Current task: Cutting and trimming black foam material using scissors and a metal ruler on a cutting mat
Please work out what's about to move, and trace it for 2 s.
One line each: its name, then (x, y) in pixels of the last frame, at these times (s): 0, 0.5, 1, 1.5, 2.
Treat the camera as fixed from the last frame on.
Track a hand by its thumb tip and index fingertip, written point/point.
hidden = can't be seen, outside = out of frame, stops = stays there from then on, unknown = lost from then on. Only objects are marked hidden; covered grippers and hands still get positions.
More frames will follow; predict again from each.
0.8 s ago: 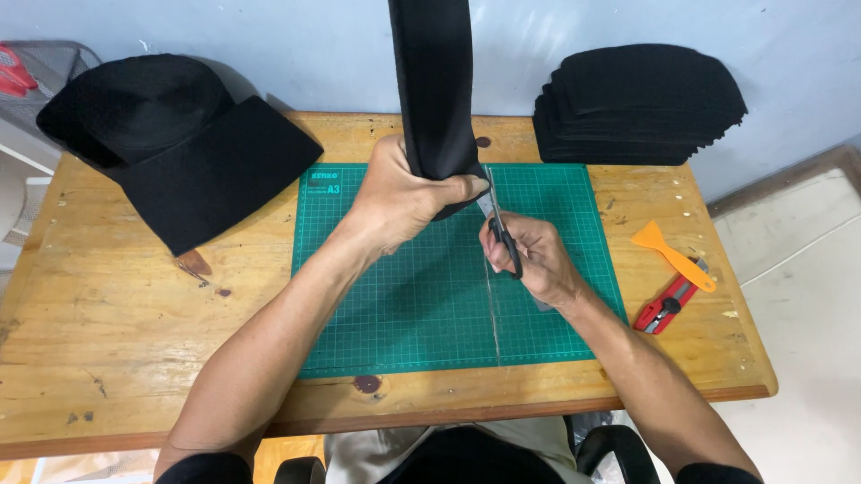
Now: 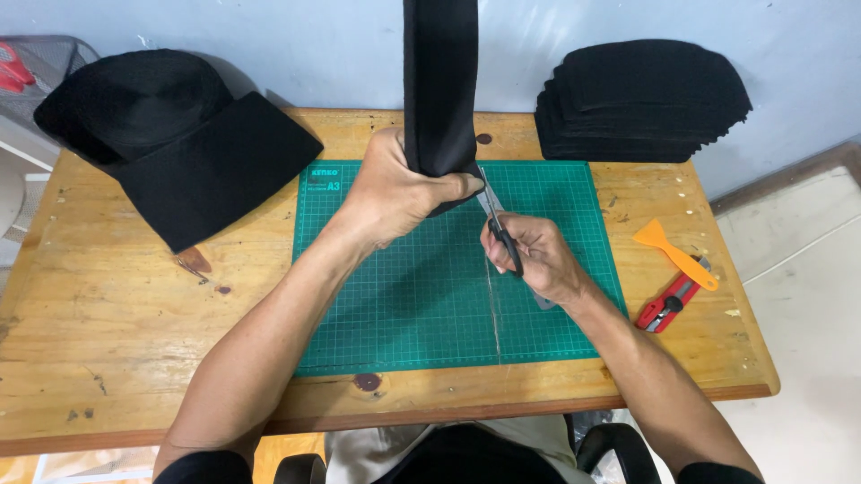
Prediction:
folded black foam piece: (441, 89) (436, 89) (403, 76) (359, 81) (367, 110)
black-handled scissors: (498, 225) (498, 220) (508, 212) (532, 198) (587, 158)
left hand: (489, 186)/(471, 173) (479, 182)/(463, 168) (472, 159)/(450, 156) (488, 161)/(465, 160) (496, 161)/(473, 163)
right hand: (484, 247)/(493, 266) (486, 238)/(496, 262) (496, 234)/(490, 248) (507, 218)/(507, 202) (550, 176)/(575, 166)

